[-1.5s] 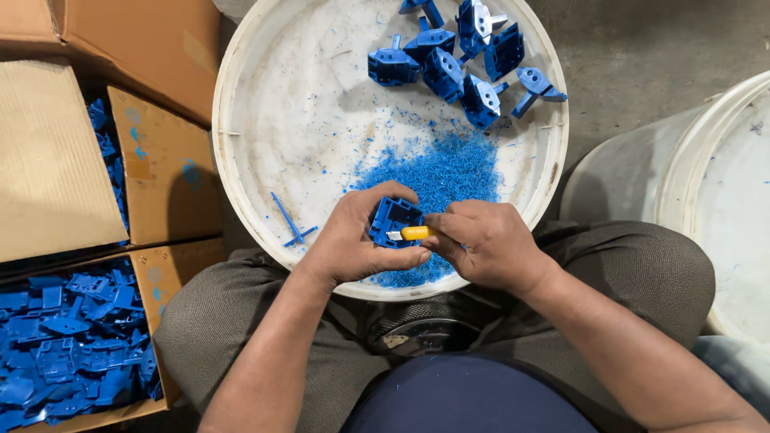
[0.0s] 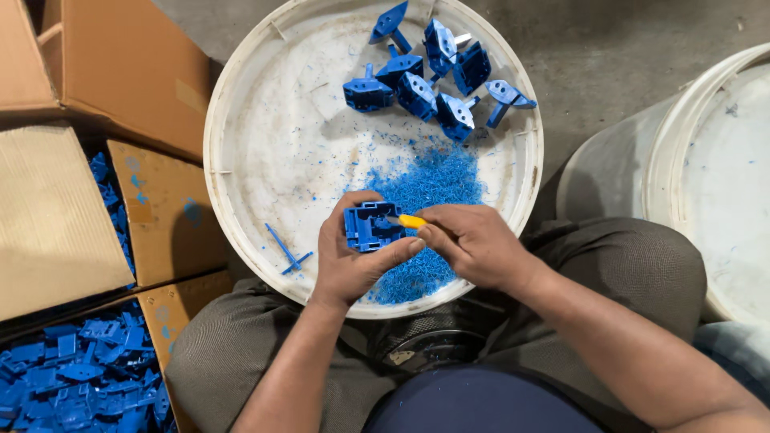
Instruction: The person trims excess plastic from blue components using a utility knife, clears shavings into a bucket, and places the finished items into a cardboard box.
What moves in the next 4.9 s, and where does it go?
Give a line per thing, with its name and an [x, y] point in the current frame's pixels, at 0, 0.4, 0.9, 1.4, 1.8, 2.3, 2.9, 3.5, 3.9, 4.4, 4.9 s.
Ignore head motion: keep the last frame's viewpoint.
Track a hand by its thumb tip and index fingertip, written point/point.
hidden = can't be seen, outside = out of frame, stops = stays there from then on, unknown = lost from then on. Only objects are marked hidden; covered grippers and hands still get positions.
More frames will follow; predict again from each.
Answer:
yellow utility knife: [414, 221] [411, 236] [411, 235] [410, 239] [409, 238] [413, 222] [408, 231] [407, 229] [405, 221] [402, 225] [405, 229]
blue plastic component: [373, 226] [379, 236] [379, 234] [379, 237] [378, 236] [380, 232] [383, 237] [382, 233] [378, 227] [386, 231] [391, 233]
left hand: [417, 245]/[387, 208] [419, 259]/[396, 215] [420, 258]/[397, 216] [419, 262]/[398, 219] [421, 252]/[394, 219] [416, 240]/[381, 202] [405, 246]/[388, 214] [415, 245]/[392, 213] [420, 233]/[387, 209] [428, 239]/[391, 208] [431, 241]/[392, 209]
right hand: [418, 231]/[416, 219] [418, 246]/[420, 232] [414, 246]/[418, 233] [414, 249]/[418, 236] [417, 248]/[416, 234] [421, 226]/[423, 232] [412, 236]/[420, 237] [415, 237]/[411, 221] [413, 228]/[401, 216] [413, 222]/[420, 237] [418, 229]/[423, 238]

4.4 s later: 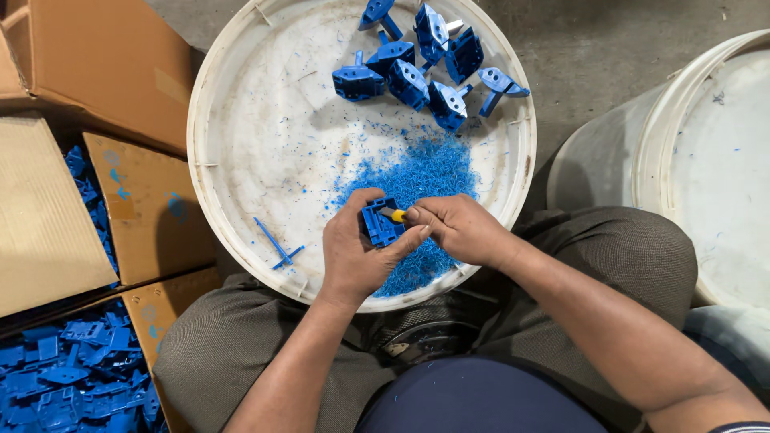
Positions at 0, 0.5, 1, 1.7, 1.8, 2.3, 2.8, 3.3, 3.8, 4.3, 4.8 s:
yellow utility knife: [398, 215] [401, 219] [411, 207] [406, 217] [405, 217] [401, 231] [400, 226] [397, 232] [397, 226] [400, 233] [404, 233]
blue plastic component: [383, 223] [388, 224] [375, 216] [377, 223] [376, 223] [380, 232] [373, 226] [376, 231] [371, 227] [376, 232] [373, 235]
left hand: [426, 230]/[387, 199] [428, 232]/[388, 199] [417, 225]/[385, 195] [413, 235]/[388, 200] [412, 234]/[387, 199] [406, 250]/[390, 209] [401, 248]/[386, 205] [409, 260]/[391, 208] [409, 250]/[386, 207] [408, 258]/[391, 209] [407, 263]/[388, 213]
right hand: [410, 213]/[417, 228] [415, 220]/[420, 228] [417, 217]/[413, 206] [420, 227]/[408, 207] [420, 226]/[407, 208] [412, 235]/[409, 231] [407, 234]/[406, 217] [407, 241]/[408, 223] [407, 235]/[404, 220] [405, 241]/[408, 230] [413, 238]/[418, 235]

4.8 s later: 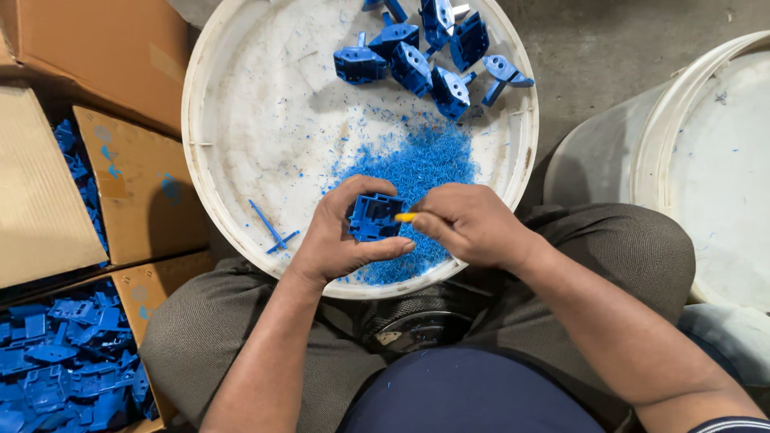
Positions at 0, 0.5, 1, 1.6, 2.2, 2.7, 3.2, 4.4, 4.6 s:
yellow utility knife: [408, 218] [401, 181] [430, 178] [431, 217] [428, 208] [421, 219] [436, 216] [430, 217] [426, 225]
blue plastic component: [377, 218] [316, 219] [390, 197] [378, 219] [378, 215] [384, 220] [380, 226] [390, 231] [399, 239]
left hand: [409, 248]/[393, 196] [362, 225]/[337, 186] unknown
right hand: [416, 223]/[421, 221] [389, 208]/[392, 183] [399, 200]/[400, 177] [397, 246]/[405, 216] [432, 218]/[420, 200] [418, 222]/[420, 216] [433, 218]/[424, 218] [408, 240]/[422, 217] [400, 245]/[427, 228]

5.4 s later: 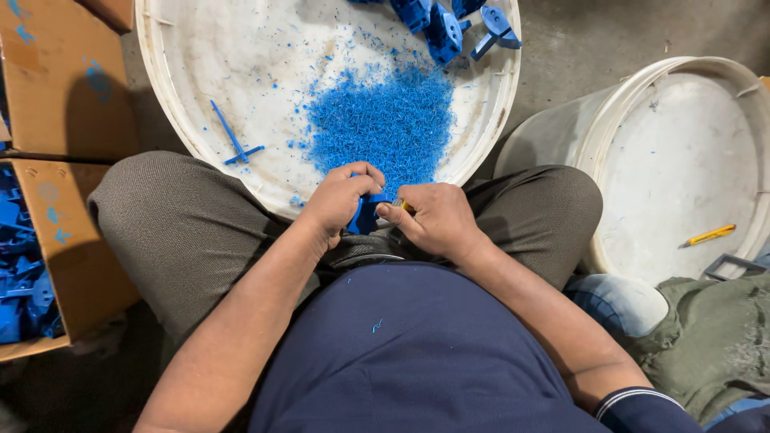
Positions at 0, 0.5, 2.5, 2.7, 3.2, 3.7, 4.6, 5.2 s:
yellow utility knife: [405, 206] [407, 203] [504, 46] [515, 57] [439, 177] [396, 165] [386, 179] [387, 197]
blue plastic component: [497, 28] [497, 28] [490, 44] [500, 42] [383, 138] [362, 176] stops
left hand: [375, 187]/[381, 185] [377, 189]/[383, 187] [63, 233]/[25, 221] [322, 161]/[311, 132] [364, 143]/[373, 129] [365, 145]/[374, 155] [368, 136]/[365, 144] [364, 132]/[362, 141]
right hand: [380, 210]/[408, 213] [378, 214]/[407, 207] [484, 48]/[502, 49] [486, 58]/[502, 70] [412, 190]/[412, 153] [369, 209]/[388, 165] [355, 213]/[387, 183] [358, 207]/[396, 202]

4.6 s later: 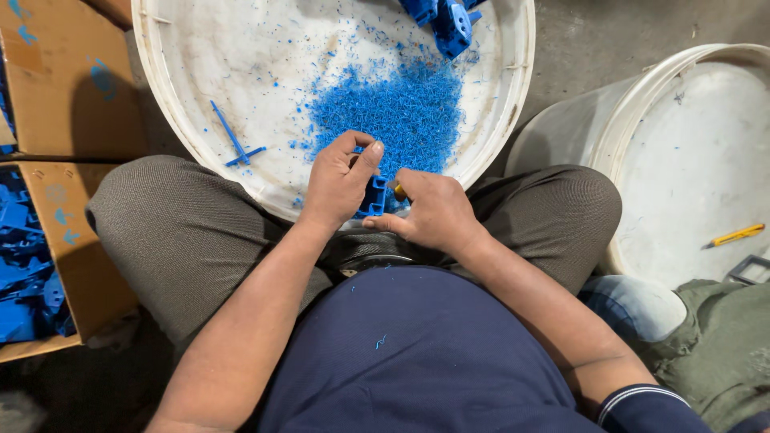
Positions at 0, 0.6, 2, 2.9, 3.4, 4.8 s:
yellow utility knife: [399, 190] [401, 209] [414, 173] [415, 187] [411, 175] [412, 180]
blue plastic component: [371, 195] [374, 190] [383, 183] [384, 183] [388, 180] [382, 167]
left hand: [380, 147]/[377, 154] [376, 142]/[374, 150] [376, 142]/[388, 168] [370, 138]/[372, 170] [377, 142]/[374, 170] [383, 158]/[373, 158]
right hand: [368, 226]/[400, 193] [371, 220]/[410, 213] [378, 204]/[417, 183] [385, 202]/[417, 200] [384, 198]/[416, 182] [380, 193]/[416, 195]

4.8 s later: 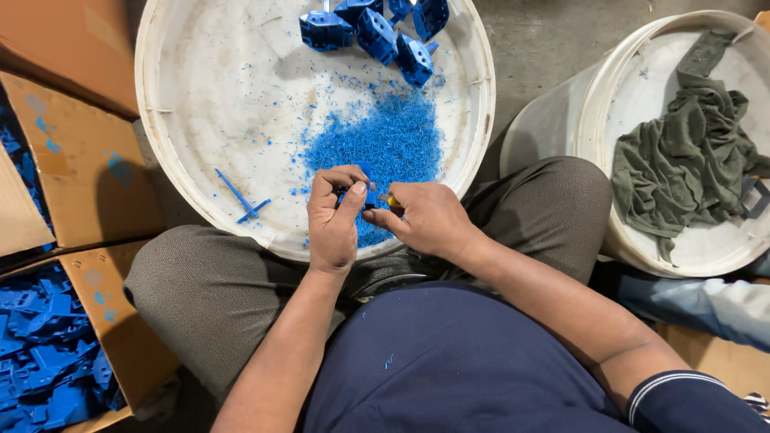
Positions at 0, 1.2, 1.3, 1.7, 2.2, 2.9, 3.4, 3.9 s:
blue plastic component: [361, 195] [363, 202] [361, 201] [366, 207] stops
left hand: [360, 187]/[352, 188] [368, 180]/[366, 191] [360, 172]/[360, 189] [359, 174]/[363, 194] [363, 173]/[363, 195] [364, 172]/[364, 195] [366, 172]/[366, 194] [370, 170]/[370, 194]
right hand: [365, 219]/[400, 213] [375, 203]/[385, 197] [376, 210]/[389, 202] [366, 245]/[396, 200] [367, 257]/[391, 201] [363, 247]/[395, 210] [362, 248]/[396, 208] [367, 248]/[401, 217]

